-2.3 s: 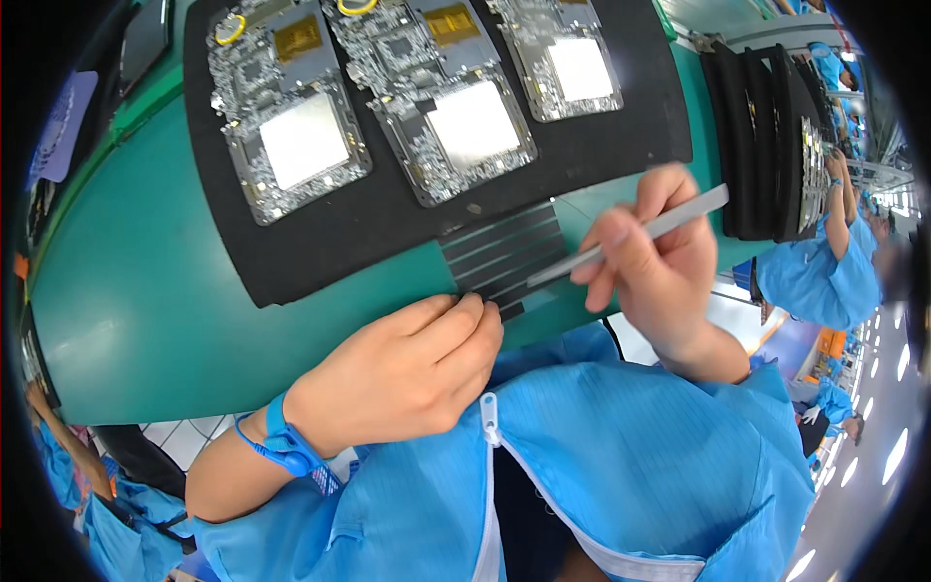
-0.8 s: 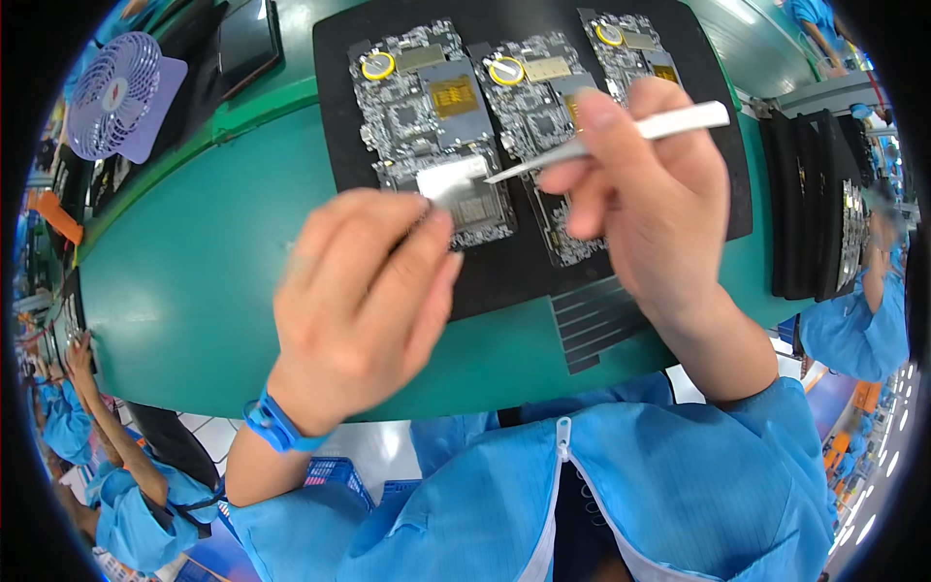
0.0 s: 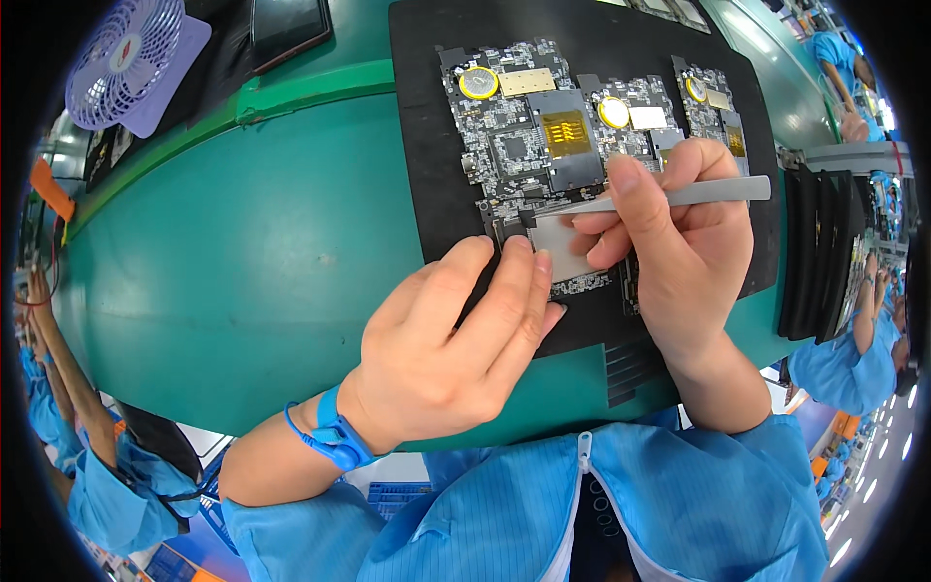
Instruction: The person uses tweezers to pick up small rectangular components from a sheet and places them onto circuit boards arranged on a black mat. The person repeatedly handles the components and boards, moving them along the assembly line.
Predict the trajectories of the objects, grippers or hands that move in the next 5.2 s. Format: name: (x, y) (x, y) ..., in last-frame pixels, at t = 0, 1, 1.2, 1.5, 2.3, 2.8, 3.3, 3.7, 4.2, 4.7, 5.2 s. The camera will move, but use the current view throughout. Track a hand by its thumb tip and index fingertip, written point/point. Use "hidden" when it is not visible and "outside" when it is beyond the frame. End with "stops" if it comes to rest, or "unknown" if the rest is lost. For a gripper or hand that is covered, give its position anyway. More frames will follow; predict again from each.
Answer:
metal tweezers: (655, 198) (663, 203) (661, 211) (649, 217) (817, 278) (820, 286) (878, 350) (842, 359) (698, 379) (696, 375) (695, 383)
black foam mat with three circuit boards: (604, 167) (604, 167) (604, 167) (604, 167) (604, 167) (699, 220) (853, 274) stops
left hand: (516, 301)/(537, 264) (517, 304)/(538, 268) (513, 311)/(534, 274) (510, 308)/(530, 274) (432, 292)/(411, 246) (544, 367)/(518, 265) (858, 327)/(852, 290) (769, 330)/(780, 296) (588, 418)/(614, 400) stops
right hand: (631, 159)/(660, 180) (627, 175)/(664, 178) (617, 188)/(658, 187) (591, 194)/(636, 200) (806, 249)/(793, 230) (802, 301)/(804, 266) (865, 336)/(868, 327) (894, 347)/(892, 330) (691, 376)/(687, 370) (686, 372)/(685, 366) (691, 381)/(691, 364)

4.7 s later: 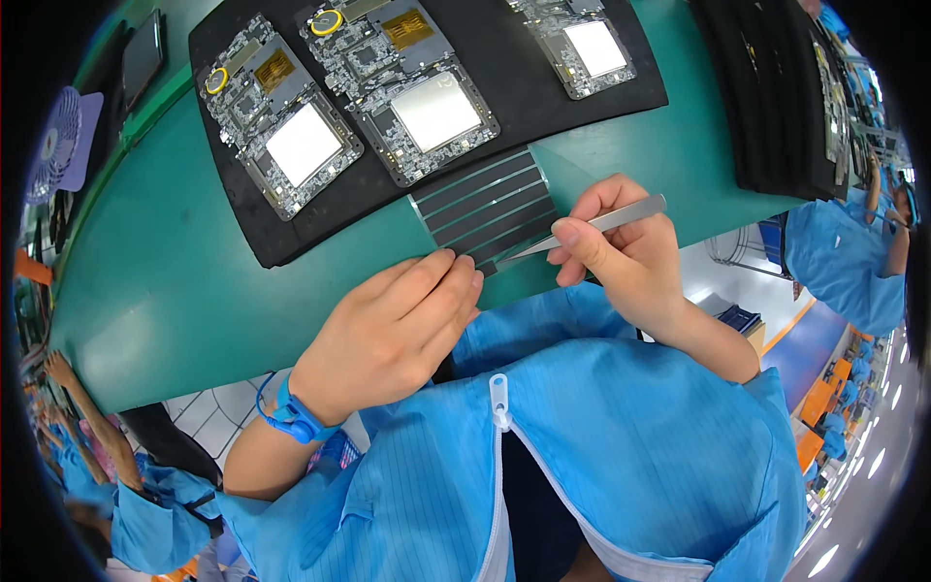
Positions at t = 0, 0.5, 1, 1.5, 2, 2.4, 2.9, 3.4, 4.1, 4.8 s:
metal tweezers: (585, 230) (583, 240) (667, 23) (627, 11) (629, 9) (631, 10) (675, 33) (657, 55) (591, 248) (568, 251)
small black rectangular pad: (487, 269) (487, 273) (605, 35) (559, 36) stops
left hand: (458, 313)/(474, 281) (459, 313)/(473, 283) (531, 194)/(561, 143) (549, 109)/(553, 60) (554, 107)/(551, 58) (545, 105)/(566, 42) (540, 113)/(560, 56) (552, 109)/(553, 66) (452, 317)/(453, 293) (452, 315)/(451, 294)
right hand: (560, 226)/(570, 224) (569, 236)/(574, 217) (681, 4)/(673, 6) outside outside outside (657, 15)/(684, 14) (626, 38)/(653, 34) (568, 250)/(590, 228) (542, 256)/(568, 238)

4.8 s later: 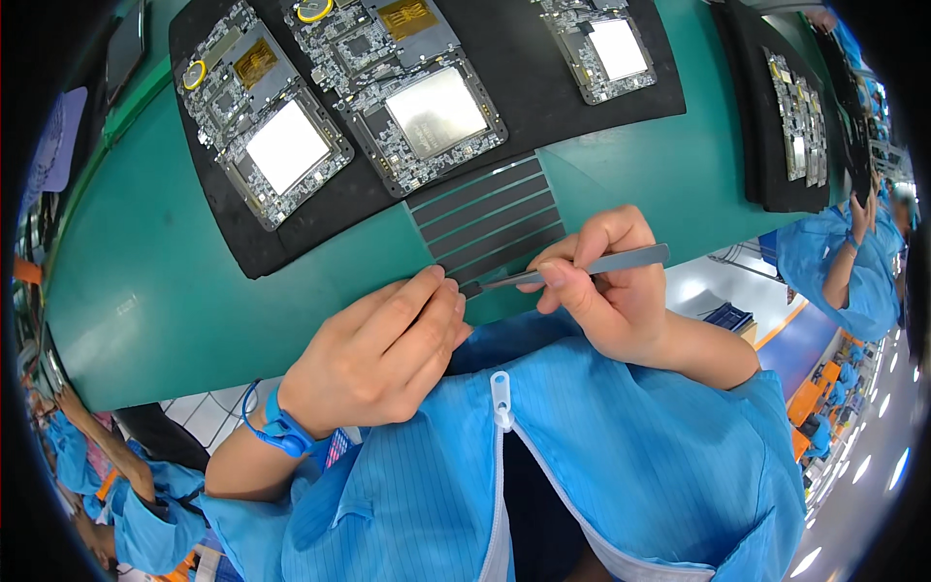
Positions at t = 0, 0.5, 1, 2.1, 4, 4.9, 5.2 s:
metal tweezers: (576, 269) (567, 68) (516, 43) (512, 36) (613, 96) (540, 260) (538, 260)
small black rectangular pad: (471, 290) (421, 125) (398, 108) hidden hidden hidden hidden
left hand: (449, 327)/(448, 307) (414, 266)/(414, 228) (389, 194)/(392, 147) (389, 197)/(390, 148) (405, 260)/(403, 225) (424, 352)/(450, 311) (420, 355)/(443, 312)
right hand: (548, 273)/(576, 254) (584, 30)/(604, 41) (507, 10)/(537, 17) (497, 13)/(528, 11) (596, 98)/(634, 82) (506, 278)/(535, 262) (511, 270)/(532, 254)

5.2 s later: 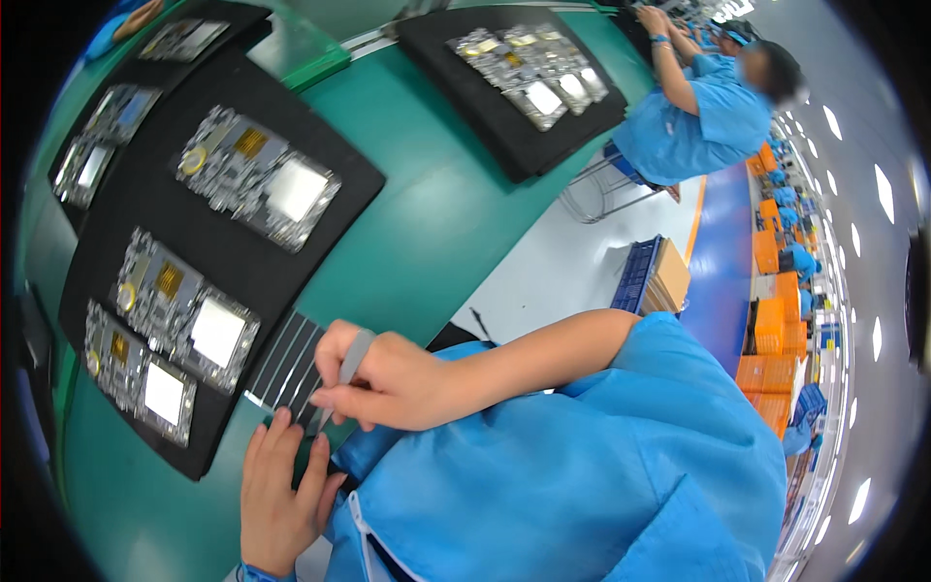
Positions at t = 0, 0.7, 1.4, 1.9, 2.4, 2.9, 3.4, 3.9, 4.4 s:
metal tweezers: (342, 378) (164, 316) (154, 335) (156, 332) (159, 347) (176, 382) (399, 148) (408, 139) hidden
black foam mat with three circuit boards: (207, 262) (207, 262) (207, 262) (207, 262) (207, 262) (207, 262) (207, 262) (206, 255) (281, 191)
left hand: (335, 480)/(323, 444) (204, 431)/(183, 419) (210, 426)/(188, 418) (209, 425)/(179, 416) (209, 431)/(171, 431) (212, 431)/(185, 444) (199, 443)/(174, 438) (164, 445)/(151, 429) (184, 496)/(145, 440)
right hand: (326, 398)/(337, 377) (143, 306)/(165, 284) (136, 323)/(157, 314) (140, 323)/(156, 311) (149, 350)/(156, 321) (170, 397)/(167, 379) (382, 105)/(359, 105) (386, 164)/(387, 158) (536, 139)/(521, 103)

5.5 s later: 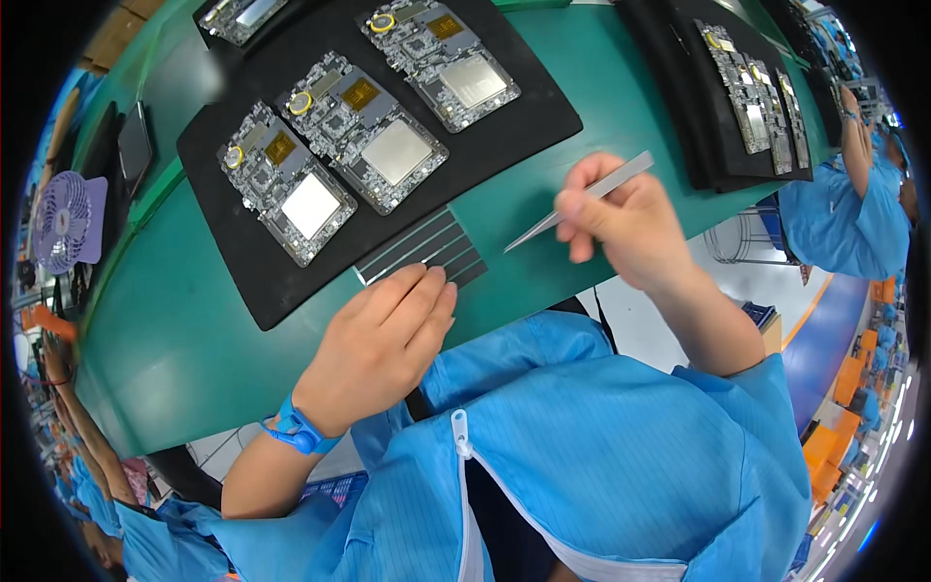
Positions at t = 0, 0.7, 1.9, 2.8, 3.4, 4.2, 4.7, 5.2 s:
metal tweezers: (579, 201) (556, 222) (506, 34) (508, 35) (508, 35) (509, 36) (521, 50) (514, 73)
small black rectangular pad: hidden (481, 274) (441, 81) (442, 84) (440, 89) (437, 82) stops
left hand: (434, 324)/(451, 293) (440, 320)/(456, 292) (448, 156)/(448, 104) stops
right hand: (576, 178)/(571, 194) (523, 225)/(539, 228) (491, 14)/(498, 19) (489, 19)/(499, 23) (487, 22)/(499, 25) (488, 23)/(500, 29) (484, 46)/(511, 32) (470, 76)/(489, 60)

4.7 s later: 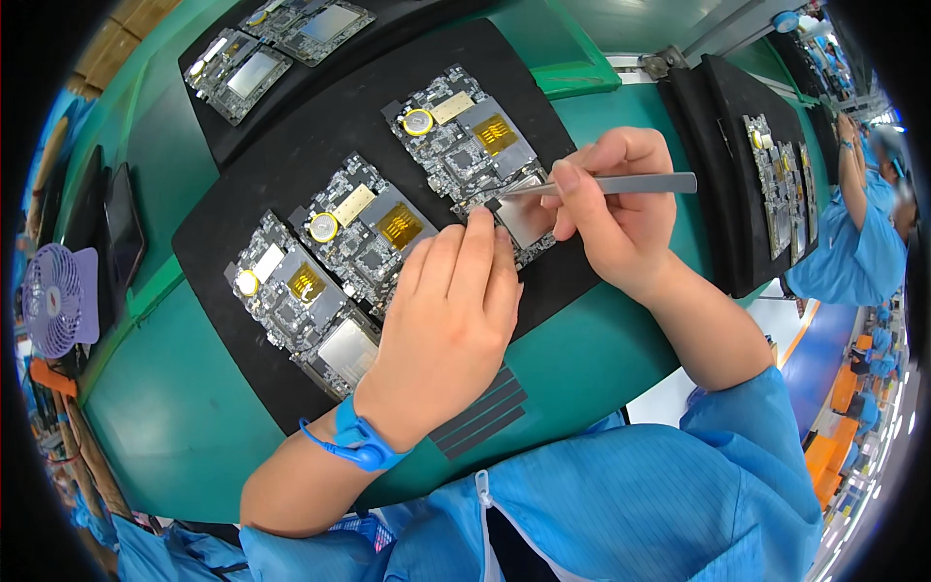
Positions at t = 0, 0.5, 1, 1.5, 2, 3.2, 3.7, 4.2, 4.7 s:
metal tweezers: (596, 186) (581, 206) (622, 300) (599, 379) (595, 383) (474, 231) (481, 226) (498, 269) (501, 307)
small black rectangular pad: hidden hidden (517, 410) (517, 410) (512, 418) (406, 305) stops
left hand: (499, 293)/(504, 238) (499, 293)/(501, 237) (493, 448)/(501, 416) (481, 443)/(499, 419) (483, 444)/(499, 421) (417, 367)/(412, 335) (415, 365)/(414, 332) (421, 364)/(415, 333) (424, 367)/(419, 339)
right hand: (556, 176)/(585, 158) (530, 202)/(553, 184) (617, 288)/(629, 261) (565, 387)/(593, 370) (575, 385)/(599, 366) (446, 222)/(474, 207) (448, 221)/(473, 199) (451, 270)/(481, 256) (447, 312)/(486, 316)

